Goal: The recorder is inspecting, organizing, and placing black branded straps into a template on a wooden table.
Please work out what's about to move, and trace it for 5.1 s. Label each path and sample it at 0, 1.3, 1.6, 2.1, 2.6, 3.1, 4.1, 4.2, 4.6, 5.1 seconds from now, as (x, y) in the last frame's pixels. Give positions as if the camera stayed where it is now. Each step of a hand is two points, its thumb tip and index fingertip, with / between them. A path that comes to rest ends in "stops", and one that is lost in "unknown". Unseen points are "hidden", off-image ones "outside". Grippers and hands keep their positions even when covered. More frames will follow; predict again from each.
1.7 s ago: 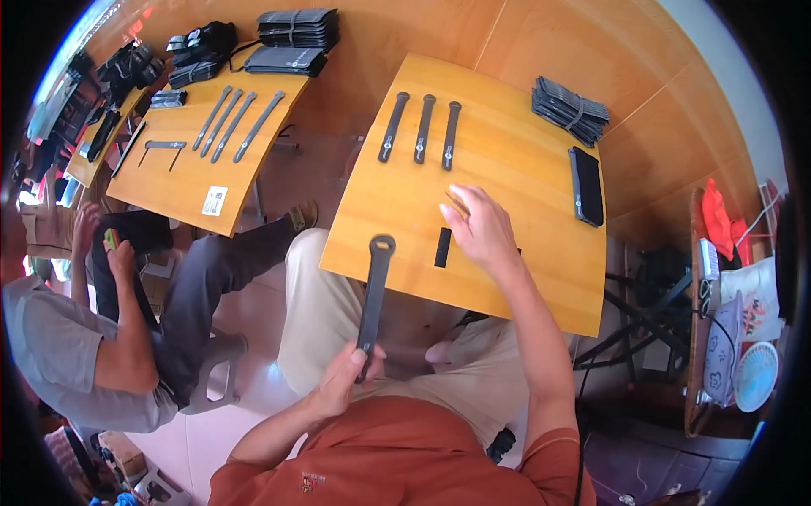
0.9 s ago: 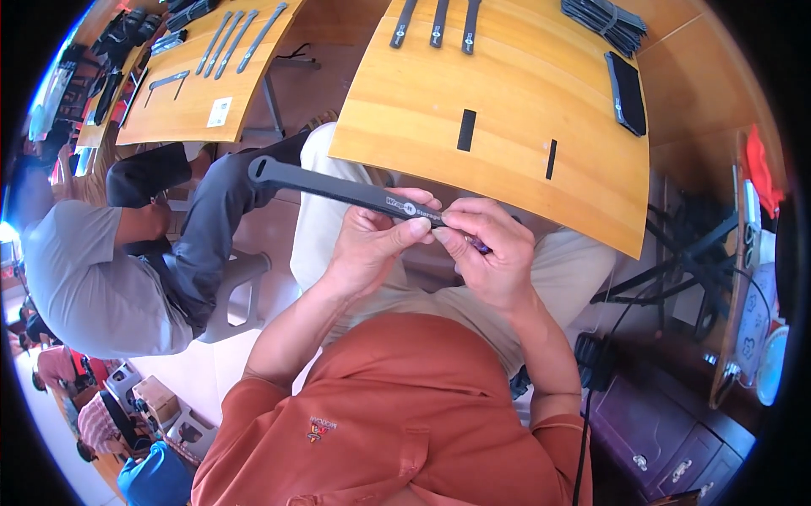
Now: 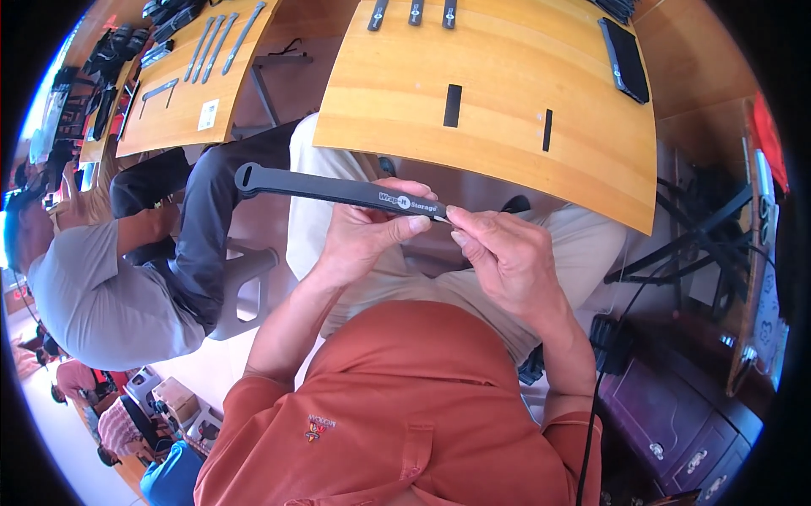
stack of black branded straps: (342, 191) (339, 195) (340, 195) (335, 203) (342, 253) (354, 275) (354, 273) (352, 263) (371, 161) (411, 173)
left hand: (422, 223)/(423, 190) (418, 227)/(421, 196) (419, 229)/(420, 196) (421, 227)/(420, 199) (421, 227)/(417, 205) (417, 230)/(410, 213) (412, 230)/(401, 211) (414, 232)/(403, 211) (416, 243)/(420, 215) (421, 251)/(434, 223)
right hand: (465, 237)/(451, 211) (455, 239)/(448, 217) (456, 241)/(447, 219) (455, 241)/(447, 220) (449, 240)/(440, 213) (442, 241)/(429, 209) (433, 246)/(420, 216) (435, 246)/(424, 216) (456, 253)/(434, 232) (459, 258)/(436, 243)

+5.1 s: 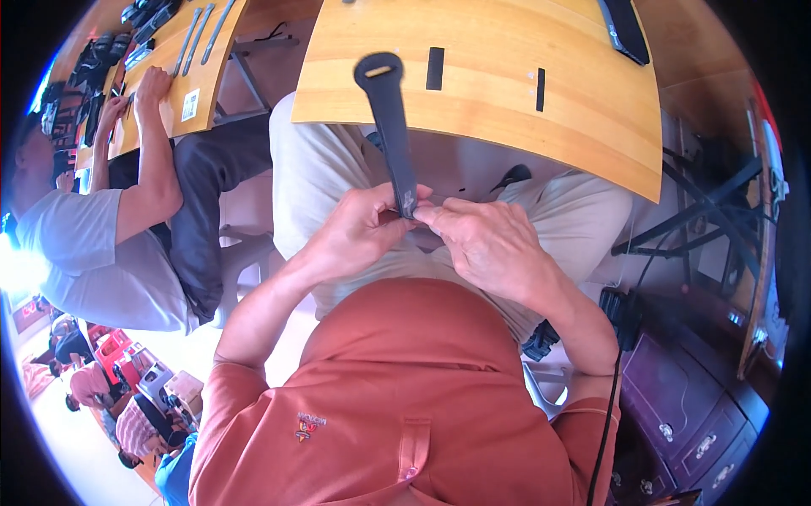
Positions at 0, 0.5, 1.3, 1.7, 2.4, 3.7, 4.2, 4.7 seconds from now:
stack of black branded straps: (394, 139) (388, 125) (411, 123) (424, 129) (389, 166) (339, 143) (319, 126) (319, 142)
thin purple pick tool: hidden (447, 226) hidden hidden hidden hidden (452, 179) (439, 185)
left hand: (410, 221)/(423, 192) (421, 218)/(437, 194) (410, 234)/(428, 224) (399, 226)/(418, 224) (358, 234)/(376, 242) (379, 206)/(388, 186) (379, 157)/(389, 132) (390, 175)/(392, 138)
right hand: (450, 227)/(424, 211) (434, 229)/(425, 197) (415, 225)/(417, 213) (414, 212)/(416, 206) outside (461, 32)/(467, 18) (432, 178)/(420, 157) (442, 189)/(425, 168)

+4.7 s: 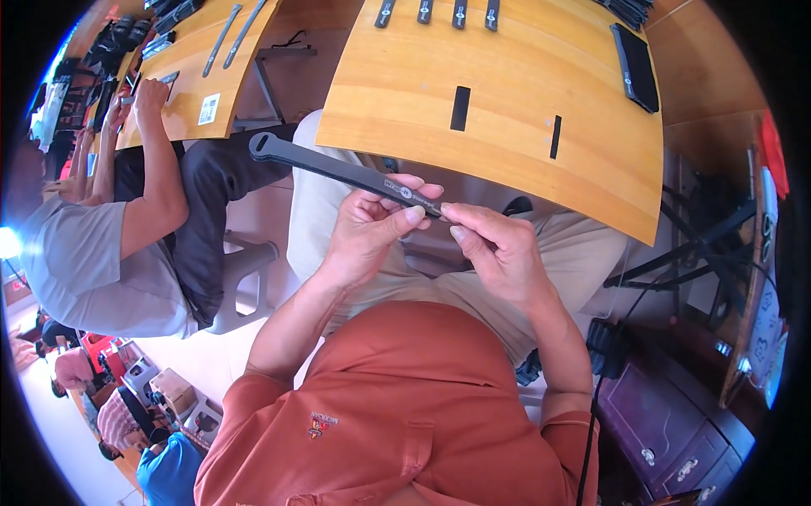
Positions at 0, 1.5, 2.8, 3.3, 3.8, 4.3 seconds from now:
stack of black branded straps: (346, 172) (355, 168) (349, 171) (351, 195) (365, 186) (368, 185)
thin purple pick tool: (456, 225) (441, 225) (438, 228) (468, 252) (466, 256) (449, 248)
left hand: (412, 212)/(416, 176) (408, 211)/(415, 175) (407, 217)/(411, 183) (413, 236)/(417, 201) (410, 227)/(420, 194) (412, 228)/(422, 197)
right hand: (459, 230)/(446, 208) (461, 239)/(451, 223) (457, 246)/(446, 227) (461, 254)/(454, 234) stops

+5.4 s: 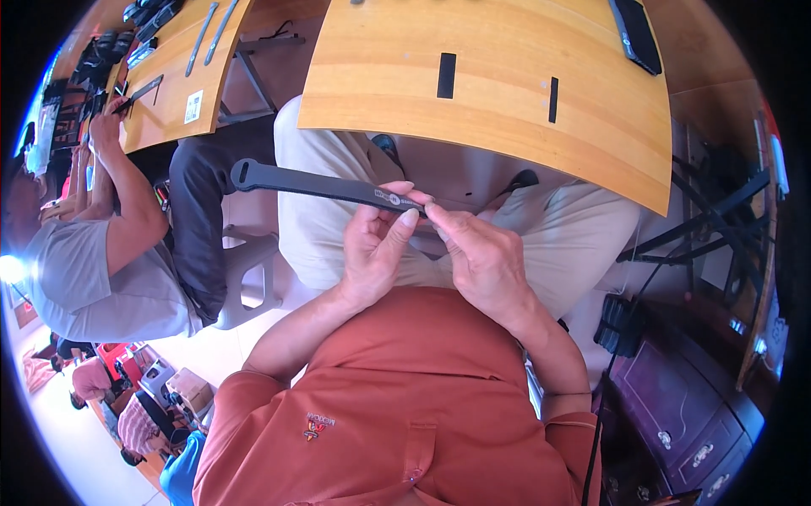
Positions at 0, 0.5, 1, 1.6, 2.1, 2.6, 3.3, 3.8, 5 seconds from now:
stack of black branded straps: (329, 187) (331, 177) (356, 146) (369, 148) (370, 157) (344, 202) (349, 202) (345, 215) (354, 242)
left hand: (409, 217)/(406, 183) (411, 215)/(409, 181) (411, 231)/(417, 190) (416, 234)/(425, 194) (418, 238)/(426, 207) (422, 220)/(423, 194) (423, 226)/(423, 199) (424, 226)/(425, 204) (424, 228)/(422, 210)
right hand: (449, 233)/(431, 206) (442, 232)/(425, 207) (455, 245)/(428, 222) (454, 243)/(434, 222) (463, 248)/(437, 224) (459, 233)/(445, 211) (455, 236)/(449, 220) (451, 238)/(441, 216) (451, 243)/(437, 216)

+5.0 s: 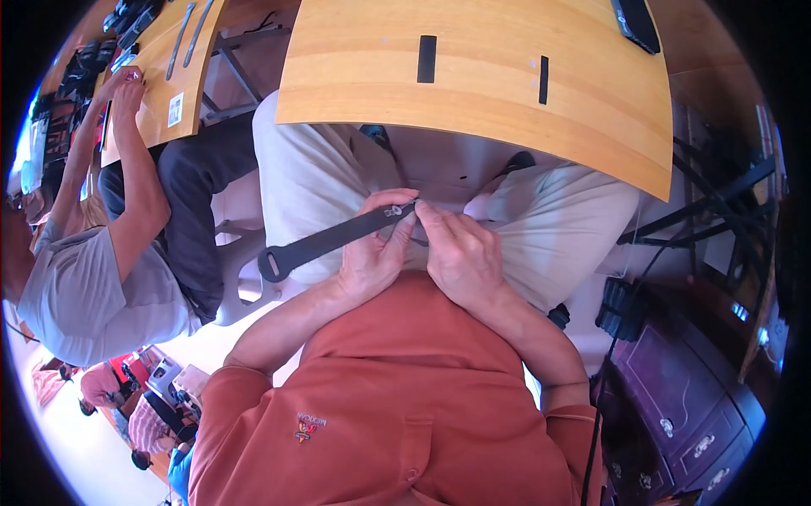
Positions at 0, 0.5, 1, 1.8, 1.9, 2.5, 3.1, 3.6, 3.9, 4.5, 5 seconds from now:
stack of black branded straps: (340, 235) (348, 237) (375, 161) (372, 159) (369, 168) (355, 262) (368, 270) (375, 266) (373, 273) (357, 247) (347, 216)
thin purple pick tool: hidden hidden hidden hidden hidden (445, 237) (430, 215) (426, 210) (434, 215) (437, 221) (437, 222)
left hand: (411, 217)/(408, 200) (416, 222)/(414, 193) (415, 229)/(415, 214) (422, 229)/(421, 211) (423, 229)/(422, 210) (425, 227)/(419, 209) (423, 217)/(413, 206) (423, 216)/(413, 210) (420, 217)/(412, 208) (419, 228)/(419, 211) (416, 230)/(417, 215)
right hand: (441, 232)/(424, 205) (437, 227)/(424, 206) (438, 235)/(427, 217) (446, 238)/(433, 220) (447, 238)/(434, 219) (437, 235)/(437, 221) (428, 218)/(428, 212) (432, 219)/(431, 210) (429, 213)/(431, 205) (450, 230)/(448, 217) (449, 231)/(448, 220)

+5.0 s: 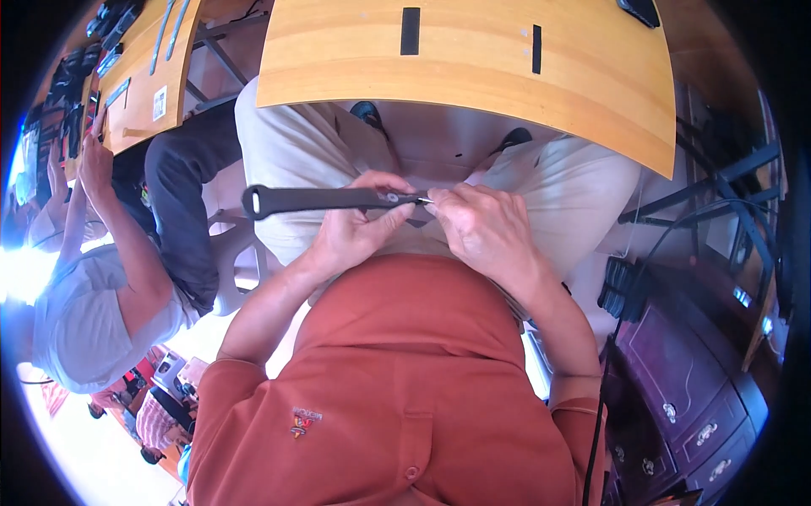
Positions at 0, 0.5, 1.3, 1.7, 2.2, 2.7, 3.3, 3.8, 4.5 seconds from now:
stack of black branded straps: (335, 199) (330, 203) (343, 166) (338, 156) (353, 164) (361, 121) (405, 110) (384, 96) (394, 145)
thin purple pick tool: (428, 201) (425, 196) (428, 198) (440, 204) (443, 211) hidden hidden hidden hidden
left hand: (407, 210)/(407, 194) (410, 196)/(404, 177) (403, 202)/(406, 179) (407, 204)/(409, 179) (407, 212)/(415, 191) (411, 212)/(425, 188) (417, 221)/(424, 214) (409, 210)/(419, 214) (379, 242)/(396, 237)
right hand: (441, 210)/(440, 198) (431, 206)/(434, 199) (449, 212)/(440, 191) (420, 209)/(419, 188) (435, 209)/(429, 203) (428, 214)/(425, 205) (439, 206)/(444, 192) (419, 200)/(421, 187) unknown

